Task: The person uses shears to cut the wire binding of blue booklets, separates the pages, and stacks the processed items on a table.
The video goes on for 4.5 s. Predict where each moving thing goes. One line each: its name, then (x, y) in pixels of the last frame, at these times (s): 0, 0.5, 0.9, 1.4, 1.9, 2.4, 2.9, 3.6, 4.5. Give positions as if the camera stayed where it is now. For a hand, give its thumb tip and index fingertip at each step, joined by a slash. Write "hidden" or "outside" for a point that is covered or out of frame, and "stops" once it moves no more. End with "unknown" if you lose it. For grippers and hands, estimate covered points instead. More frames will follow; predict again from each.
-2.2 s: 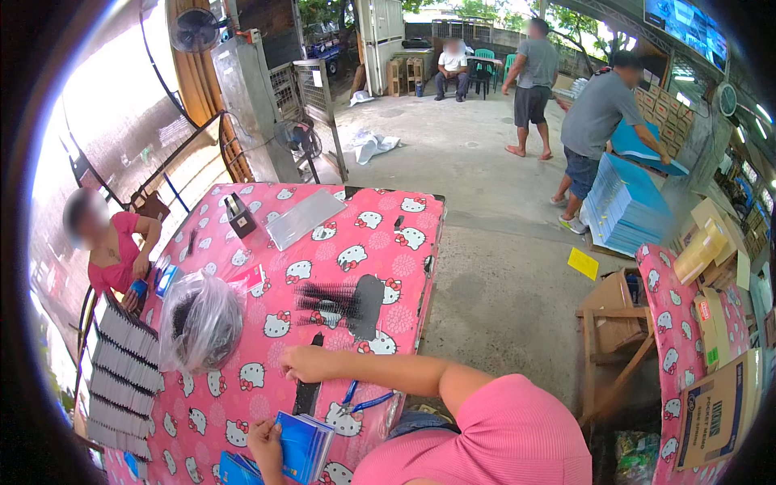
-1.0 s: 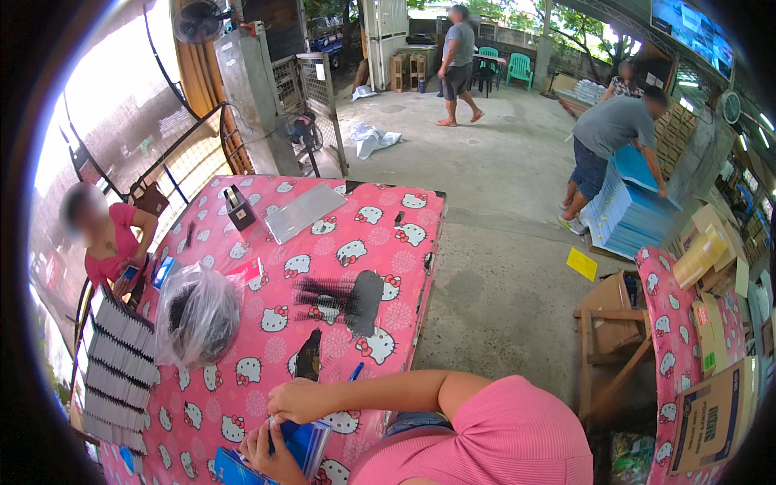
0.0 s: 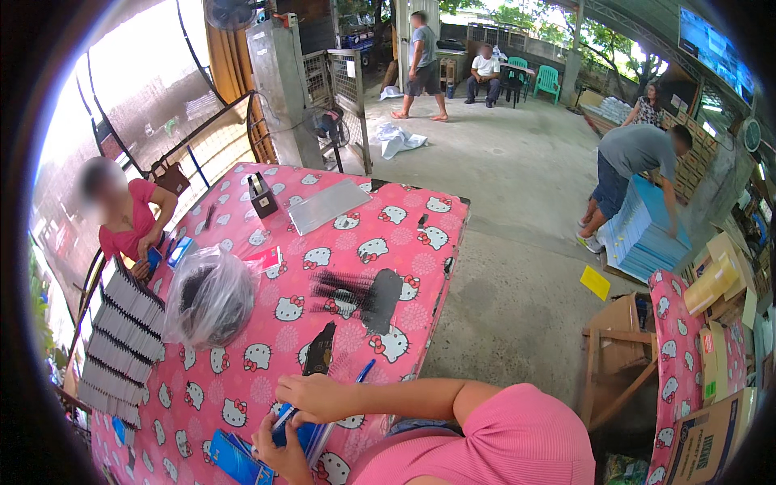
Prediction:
blue-handled cutting pliers: (364, 372) (364, 372) (364, 372) (364, 372) (364, 372) (364, 372) (364, 372) (364, 372) (358, 396)
black spiral wire coil: (318, 378) hidden hidden hidden (329, 375) (301, 399) (270, 424) (278, 418) (279, 406)
left hand: (290, 421)/(276, 417) (290, 424)/(276, 420) (297, 424)/(277, 409) (294, 425)/(267, 408) (279, 427)/(258, 414) (280, 430)/(268, 422) (279, 432)/(264, 423) (283, 425)/(267, 416) (288, 425)/(275, 427)
right hand: (295, 417)/(291, 404) (295, 407)/(296, 394) (316, 421)/(315, 407) (311, 425)/(307, 412) (310, 426)/(305, 413) (297, 431)/(294, 413) (279, 429)/(271, 413) (279, 418)/(274, 411) (367, 392)/(350, 376)

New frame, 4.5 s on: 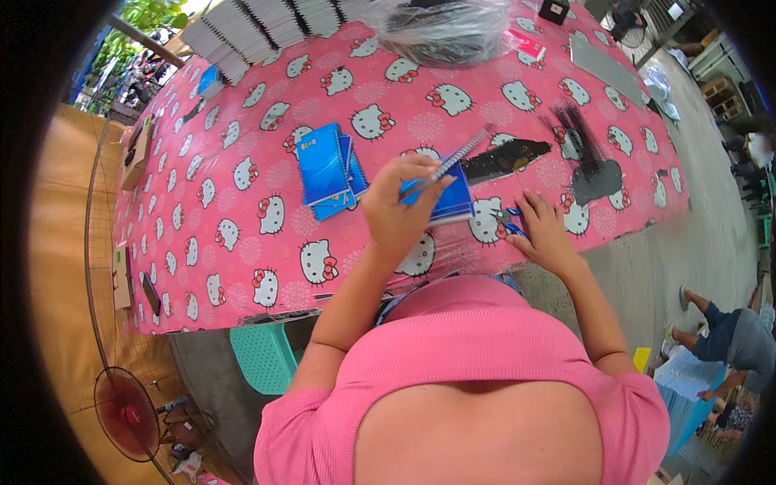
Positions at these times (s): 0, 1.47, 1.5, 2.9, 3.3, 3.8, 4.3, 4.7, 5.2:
blue-handled cutting pliers: (510, 222) (500, 167) (500, 167) (506, 169) (504, 167) (513, 202) (527, 206) stops
small blue booklet: (434, 179) (439, 190) (439, 190) (440, 190) (440, 189) (382, 154) (323, 168) (330, 161) (330, 161)
small blue booklet: (450, 198) (450, 198) (450, 198) (450, 198) (450, 198) (450, 198) (450, 198) (434, 194) (468, 196)
black spiral wire coil: (456, 158) (462, 198) (462, 198) (462, 199) (462, 198) (363, 141) (345, 160) hidden hidden
left hand: (441, 182)/(430, 172) (433, 231)/(468, 195) (433, 231)/(468, 195) (432, 232)/(469, 196) (436, 229)/(470, 196) (357, 166)/(337, 152) (305, 179)/(290, 176) (422, 179)/(417, 163) (422, 171)/(413, 150)
right hand: (516, 226)/(523, 200) (497, 178)/(498, 155) (497, 179)/(498, 156) (499, 182)/(512, 163) (496, 176)/(511, 160) (514, 208)/(523, 181) (471, 158)/(469, 152) outside (544, 138)/(550, 133)

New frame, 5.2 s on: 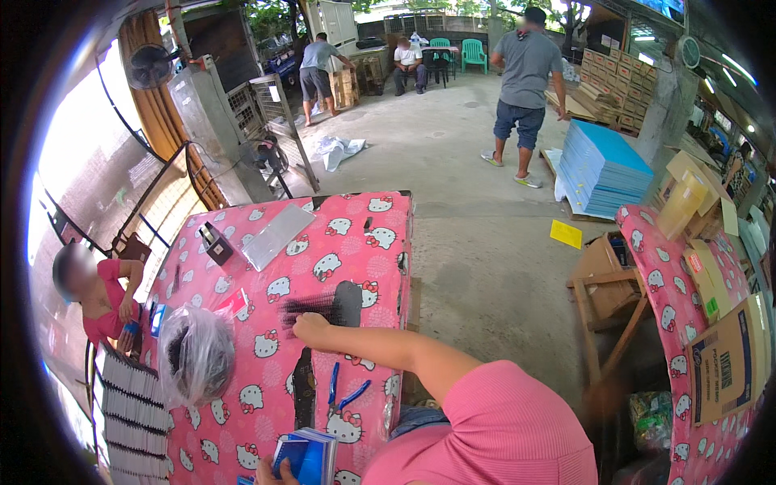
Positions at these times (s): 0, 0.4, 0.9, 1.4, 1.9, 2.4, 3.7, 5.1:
black spiral wire coil: (303, 320) (289, 324) (293, 428) (295, 426) (297, 423) (299, 420) (291, 438) (289, 445)
left hand: (285, 457)/(269, 453) (288, 458)/(280, 456) (289, 456)/(284, 456) (292, 457)/(285, 457) (290, 453)/(280, 454) (294, 450)/(283, 453) (297, 444)/(288, 447) (297, 448)/(265, 445)
right hand: (305, 337)/(303, 330) (292, 346)/(282, 342) (284, 448)/(278, 441) (290, 443)/(281, 438) (295, 446)/(283, 437) (305, 433)/(297, 432) (289, 435)/(289, 430) (303, 457)/(289, 442)

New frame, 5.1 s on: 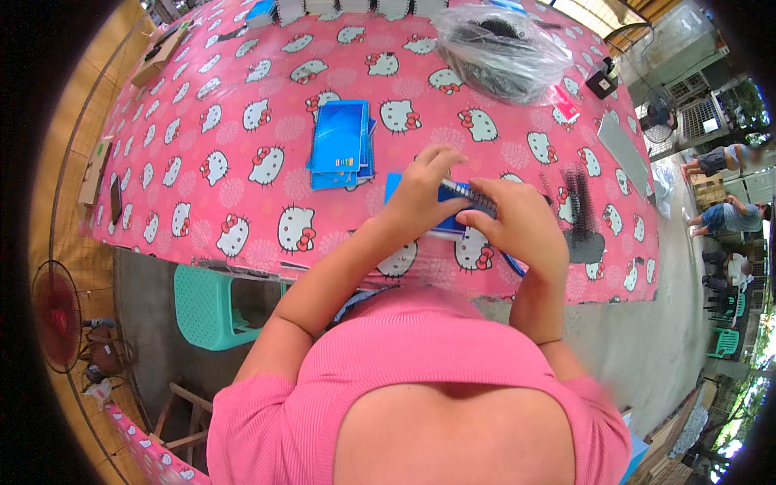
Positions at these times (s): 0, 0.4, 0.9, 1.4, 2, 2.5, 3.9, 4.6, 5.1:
blue-handled cutting pliers: (513, 263) (513, 263) (513, 263) (513, 263) (513, 263) (513, 263) (503, 237) (497, 234) (505, 241)
small blue booklet: (446, 198) (439, 197) (435, 181) (429, 186) (427, 189) (422, 192) (440, 194) (451, 188) (440, 176)
black spiral wire coil: (475, 196) (454, 187) (440, 166) hidden hidden hidden (455, 199) (465, 189) (451, 172)
left hand: (461, 200)/(464, 158) (446, 196)/(444, 164) (430, 176)/(429, 150) (421, 176)/(419, 155) (426, 179)/(424, 158) (416, 178)/(418, 159) (422, 214)/(426, 203) (445, 203)/(440, 189) (417, 174)/(422, 162)
right hand: (463, 216)/(476, 195) (457, 221)/(468, 194) (447, 176)/(452, 170) (439, 177)/(451, 168) (435, 180)/(446, 177) (426, 200)/(448, 185) (491, 249)/(506, 228) (485, 247)/(497, 223) (488, 248)/(500, 228)

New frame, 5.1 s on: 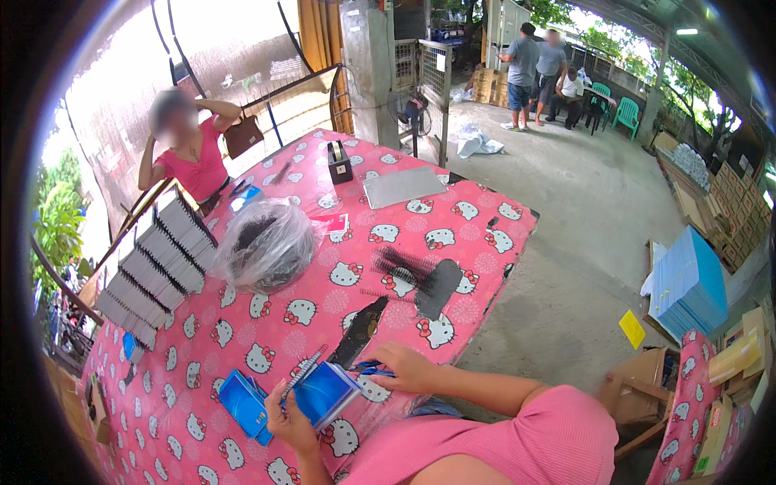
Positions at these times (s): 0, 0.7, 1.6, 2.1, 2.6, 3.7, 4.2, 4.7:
blue-handled cutting pliers: (371, 369) (319, 372) (327, 373) (332, 370) (334, 371) (344, 375) (365, 363) (360, 360)
small blue booklet: (301, 380) (319, 396) (342, 396) (333, 395) (304, 362) (297, 338) (323, 388) (321, 394)
black spiral wire coil: (303, 371) hidden hidden hidden (305, 347) (308, 333) (341, 387) (339, 394)
left hand: (290, 392)/(284, 384) (316, 389)/(300, 373) (321, 386)/(316, 379) (328, 386)/(322, 379) (297, 374)/(287, 371) (301, 365)/(296, 359) (334, 416)/(332, 414) (347, 420)/(329, 376)
right hand: (374, 380)/(368, 361) (334, 388)/(322, 367) (336, 388)/(320, 367) (344, 388)/(328, 364) (343, 392)/(329, 351) (340, 363)/(347, 374) (365, 372)/(355, 359) (359, 371)/(357, 354)

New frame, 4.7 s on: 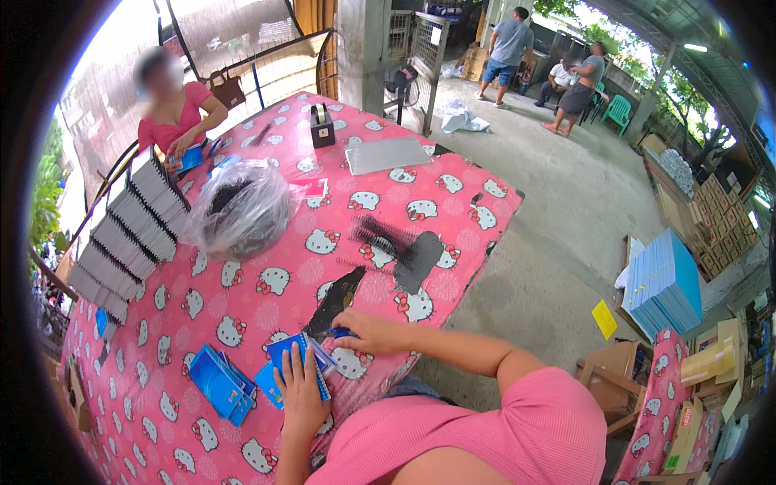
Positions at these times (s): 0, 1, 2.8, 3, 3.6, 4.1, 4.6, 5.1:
blue-handled cutting pliers: (339, 332) (323, 322) (318, 321) (319, 323) (332, 322) (363, 328) stops
left hand: (324, 395)/(307, 349) (328, 391)/(309, 342) (327, 389)/(312, 338) (330, 391)/(314, 341) (335, 389)/(308, 338) (205, 282)/(202, 276) (220, 193)/(211, 189) (324, 380)/(313, 328)
right hand: (339, 345)/(337, 326) (336, 332)/(329, 307) (337, 321)/(325, 302) (338, 326)/(329, 304) (340, 330)/(348, 317) (362, 341)/(360, 315) (354, 340)/(355, 316) (441, 199)/(490, 156)

